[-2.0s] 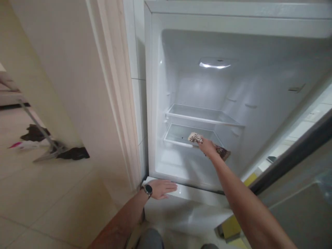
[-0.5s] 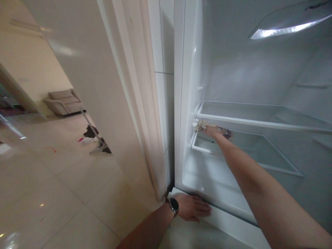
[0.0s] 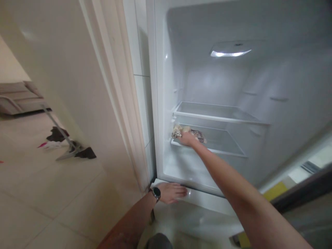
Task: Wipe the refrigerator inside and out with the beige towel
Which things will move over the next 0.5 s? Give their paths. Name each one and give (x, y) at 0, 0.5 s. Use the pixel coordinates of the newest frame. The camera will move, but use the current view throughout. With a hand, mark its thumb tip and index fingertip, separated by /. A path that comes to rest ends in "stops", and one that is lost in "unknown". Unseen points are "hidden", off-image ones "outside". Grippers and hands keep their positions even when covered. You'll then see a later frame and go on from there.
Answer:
beige patterned towel: (187, 134) (198, 141)
right hand: (177, 138)/(180, 135) (193, 148)/(193, 139)

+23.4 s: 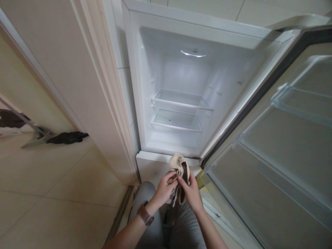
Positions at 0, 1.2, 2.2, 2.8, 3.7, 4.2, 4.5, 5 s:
beige patterned towel: (179, 174) (175, 182) (167, 175) (159, 180) (160, 189) (165, 173) (175, 180) (172, 179)
left hand: (180, 178)/(180, 174) (168, 165)/(170, 167) (144, 156)/(145, 151) (160, 151)/(160, 156) (162, 158)/(162, 165) (154, 157)/(161, 152) (167, 160)/(166, 154) (176, 159)/(168, 152)
right hand: (181, 175)/(181, 171) (189, 171)/(188, 172) (198, 159)/(203, 169) (190, 183)/(193, 186) unknown

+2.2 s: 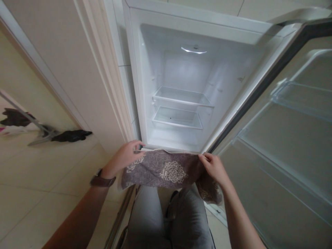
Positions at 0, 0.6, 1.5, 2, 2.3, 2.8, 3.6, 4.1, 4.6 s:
beige patterned towel: (169, 170) (161, 174) (161, 183) (167, 168) (176, 175) (173, 173) (176, 183) (174, 184) (177, 181)
left hand: (146, 152)/(146, 147) (161, 147)/(161, 151) (163, 154)/(163, 160) (156, 153)/(162, 148) (168, 156)/(167, 150) (177, 154)/(169, 148) (181, 158)/(182, 157) (183, 156)/(182, 154) (178, 172)/(177, 161)
right hand: (198, 154)/(203, 164) (191, 178)/(194, 181) unknown

